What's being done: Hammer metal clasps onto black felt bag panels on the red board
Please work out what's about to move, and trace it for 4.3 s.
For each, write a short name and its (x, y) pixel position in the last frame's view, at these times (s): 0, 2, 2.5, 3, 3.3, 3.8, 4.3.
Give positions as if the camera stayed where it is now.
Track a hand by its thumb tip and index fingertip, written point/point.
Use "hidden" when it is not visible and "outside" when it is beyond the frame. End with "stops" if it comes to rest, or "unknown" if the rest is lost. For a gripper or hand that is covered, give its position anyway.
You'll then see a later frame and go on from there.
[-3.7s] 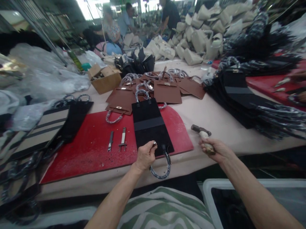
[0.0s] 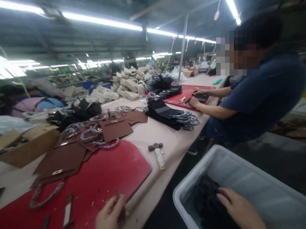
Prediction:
black bag panel with beige striped face: hidden hidden hidden (35, 187) (130, 142) stops
thin round metal punch: (118, 197) outside stops

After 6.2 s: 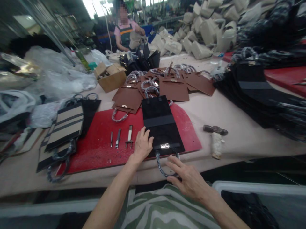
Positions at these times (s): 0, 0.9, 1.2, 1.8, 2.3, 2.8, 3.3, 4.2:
two-pronged metal punch with crossbar: (130, 135) (130, 135) (130, 135) (128, 136) (137, 143) (143, 146) (143, 149) (149, 145)
left hand: (152, 137)/(150, 130) (139, 159)/(141, 152) (128, 136)/(124, 138) (132, 137)/(130, 139) (145, 145)/(145, 142) (149, 147)/(149, 145) (149, 148)/(150, 146) (152, 147)/(154, 143)
right hand: (170, 176)/(166, 164) (164, 152)/(164, 138) stops

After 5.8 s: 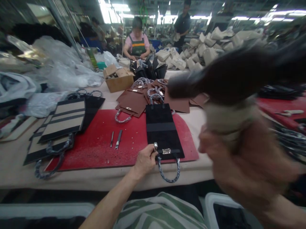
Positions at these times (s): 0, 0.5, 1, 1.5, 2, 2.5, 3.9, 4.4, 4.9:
hammer with white wrapped handle: hidden (172, 144) (206, 148) (208, 152) (208, 152) (208, 152) (206, 151) (206, 151) (198, 140)
two-pronged metal punch with crossbar: (155, 147) (155, 147) (155, 148) (151, 149) (142, 140) (168, 141) (174, 144) (176, 143) (179, 145)
left hand: (155, 152)/(158, 151) (154, 152)/(158, 151) (155, 153)/(158, 149) (153, 151)/(154, 148) (147, 142)/(147, 142) (172, 145)/(171, 144) (176, 148)/(177, 147) (177, 149)/(178, 147) (177, 149)/(179, 149)

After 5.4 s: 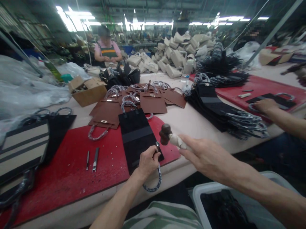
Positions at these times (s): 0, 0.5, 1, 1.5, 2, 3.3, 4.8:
hammer with white wrapped handle: (174, 139) (181, 135) (187, 141) stops
two-pronged metal punch with crossbar: (158, 147) (158, 144) (157, 146) (142, 139) (111, 147) (114, 151) (114, 151)
left hand: (158, 151)/(159, 152) (158, 151)/(159, 152) (158, 151)/(159, 149) (151, 142)/(152, 143) (115, 152)/(112, 158) (128, 170)/(138, 166) (97, 158)/(95, 161)
right hand: (180, 143)/(176, 139) (185, 145)/(185, 146) (168, 150)/(168, 139) (159, 156)/(157, 145) (159, 155)/(155, 149) (159, 156)/(153, 157) (152, 161)/(149, 155)

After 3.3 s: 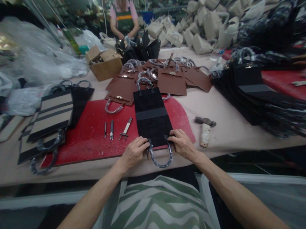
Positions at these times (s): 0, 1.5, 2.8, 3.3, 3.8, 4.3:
flat dark metal punch: (112, 130) (113, 127) (133, 133) (140, 131) (147, 135) (148, 135)
left hand: (141, 146)/(151, 145) (113, 131)/(111, 133) (137, 134)/(135, 133) (145, 132)/(142, 129) (151, 137)/(150, 135) (151, 137)/(151, 135)
right hand: (173, 139)/(167, 140) (165, 142)/(162, 137) stops

